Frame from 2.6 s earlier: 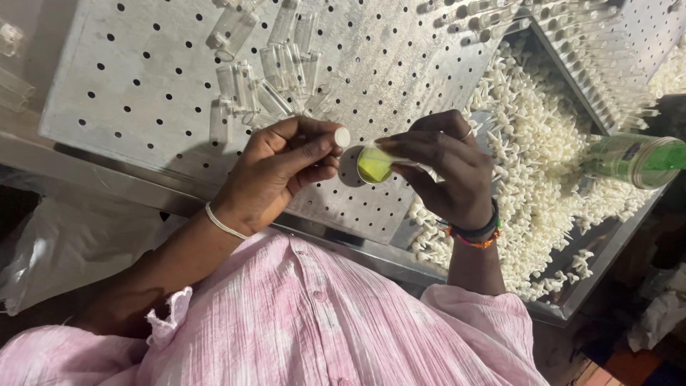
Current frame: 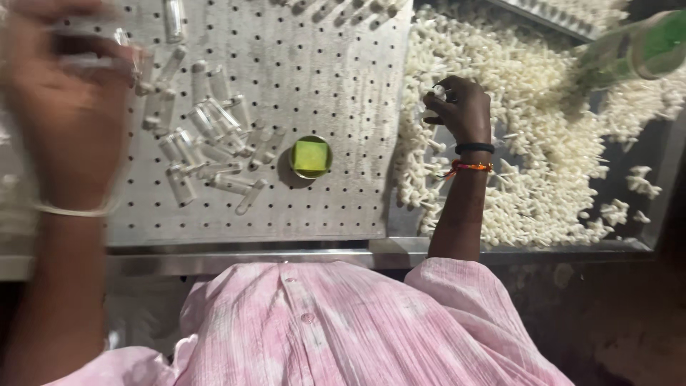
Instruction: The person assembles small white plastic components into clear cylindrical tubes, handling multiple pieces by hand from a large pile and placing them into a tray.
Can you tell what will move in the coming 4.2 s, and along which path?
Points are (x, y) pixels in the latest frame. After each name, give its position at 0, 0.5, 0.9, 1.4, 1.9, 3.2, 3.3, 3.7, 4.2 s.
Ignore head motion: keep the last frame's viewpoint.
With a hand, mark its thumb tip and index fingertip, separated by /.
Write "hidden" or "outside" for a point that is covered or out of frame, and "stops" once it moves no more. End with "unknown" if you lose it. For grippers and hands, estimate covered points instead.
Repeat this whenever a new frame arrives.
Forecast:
handful of white plastic plugs: hidden (420, 110) (412, 113) (340, 89) (245, 132) (259, 201) (262, 202) (261, 189) (246, 202)
clear plastic tube: hidden hidden hidden hidden hidden (317, 173) (301, 180) hidden hidden
right hand: (427, 98)/(436, 87) (435, 126)/(448, 84) (400, 201)/(373, 188) (395, 105)/(389, 93) (287, 92)/(286, 82) (318, 179)/(316, 169) (313, 181)/(310, 172) (309, 95)/(306, 84) outside

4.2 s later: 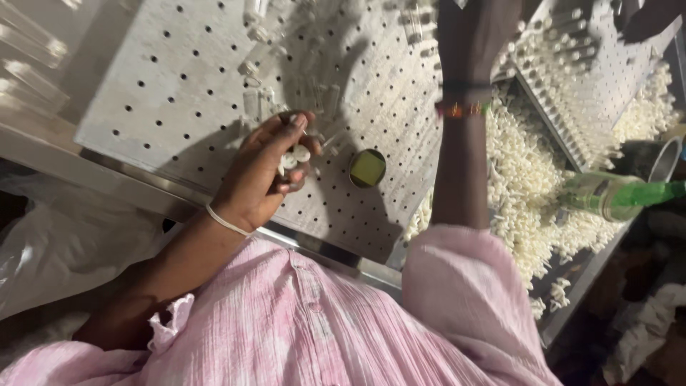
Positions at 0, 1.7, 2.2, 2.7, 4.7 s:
handful of white plastic plugs: (294, 159) (301, 154) (299, 151) (303, 148) (290, 126)
left hand: (297, 122)/(310, 119) (305, 132)/(316, 127) (298, 137)/(312, 130) (302, 134)/(312, 142) (286, 131)/(289, 120)

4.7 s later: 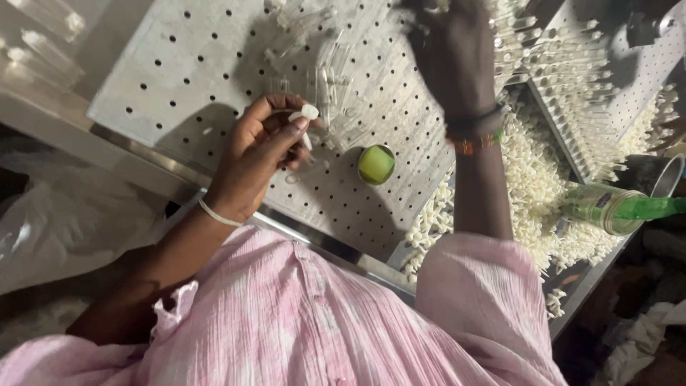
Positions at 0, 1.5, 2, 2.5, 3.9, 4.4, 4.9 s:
handful of white plastic plugs: (304, 118) (314, 150) hidden hidden hidden (301, 149) (302, 131)
clear plastic tube: hidden (331, 107) (331, 107) (331, 107) (331, 107) (350, 117) (368, 126)
left hand: (301, 122)/(304, 111) (341, 151)/(346, 142) (327, 156)/(321, 138) (328, 145)/(326, 127) (338, 155)/(348, 148) (308, 156)/(304, 108) (314, 139)/(303, 107)
right hand: (398, 32)/(401, 22) (374, 149)/(376, 139) unknown

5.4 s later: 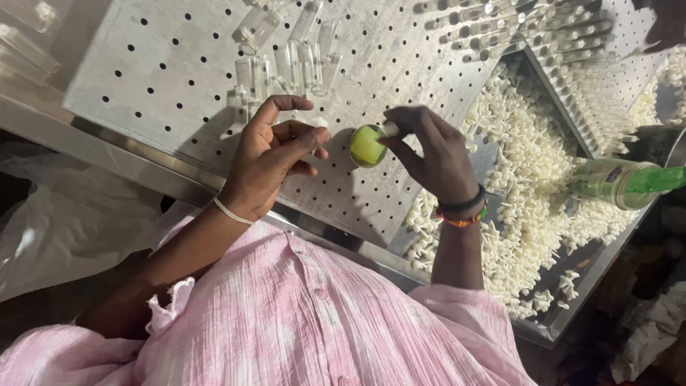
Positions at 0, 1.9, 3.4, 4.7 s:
handful of white plastic plugs: hidden hidden (452, 161) (337, 148)
left hand: (318, 136)/(310, 110) (311, 125)/(314, 128) (463, 143)/(467, 145) (351, 145)/(354, 139)
right hand: (377, 142)/(386, 118) (530, 62)/(566, 60) (531, 175)/(541, 158) (420, 164)/(427, 150)

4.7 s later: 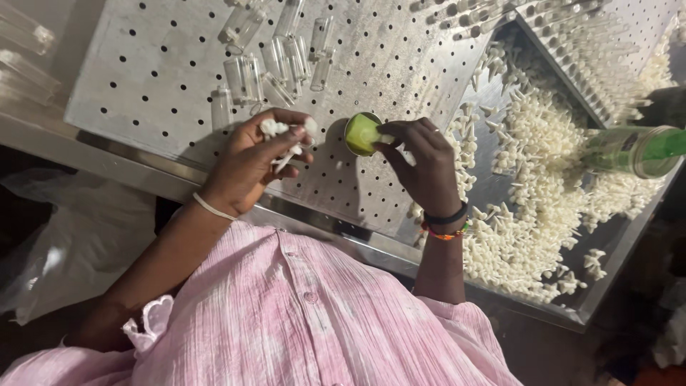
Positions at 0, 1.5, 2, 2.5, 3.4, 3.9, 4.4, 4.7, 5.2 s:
handful of white plastic plugs: (283, 136) (266, 126) (274, 121) (285, 129) (251, 120) (253, 116) (274, 115) (268, 113) (282, 125)
clear plastic tube: hidden hidden (334, 83) (354, 136) hidden hidden hidden hidden hidden
left hand: (297, 131)/(303, 125) (241, 96)/(267, 73) (273, 121)/(285, 96) (290, 131)/(302, 119) (273, 119)/(282, 104) (270, 125)/(271, 108) (281, 120)/(289, 101) (272, 120)/(279, 105) (288, 133)/(296, 121)

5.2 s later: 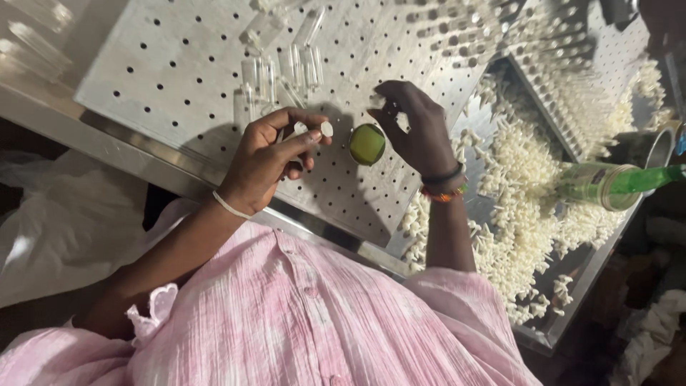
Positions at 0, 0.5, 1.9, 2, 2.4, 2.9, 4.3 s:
handful of white plastic plugs: (309, 130) (318, 141) (287, 103) (298, 113) (311, 125) (320, 133) (274, 125)
clear plastic tube: (381, 101) (382, 146) hidden hidden hidden hidden hidden
clear plastic tube: hidden hidden hidden hidden (335, 63) (372, 148) hidden
left hand: (315, 137)/(321, 126) (325, 148)/(332, 139) (281, 110)/(297, 102) (290, 115)/(307, 107) (305, 130)/(320, 115) (311, 138)/(324, 125) (271, 114)/(279, 114)
right hand: (371, 116)/(375, 94) (378, 155)/(384, 142) unknown

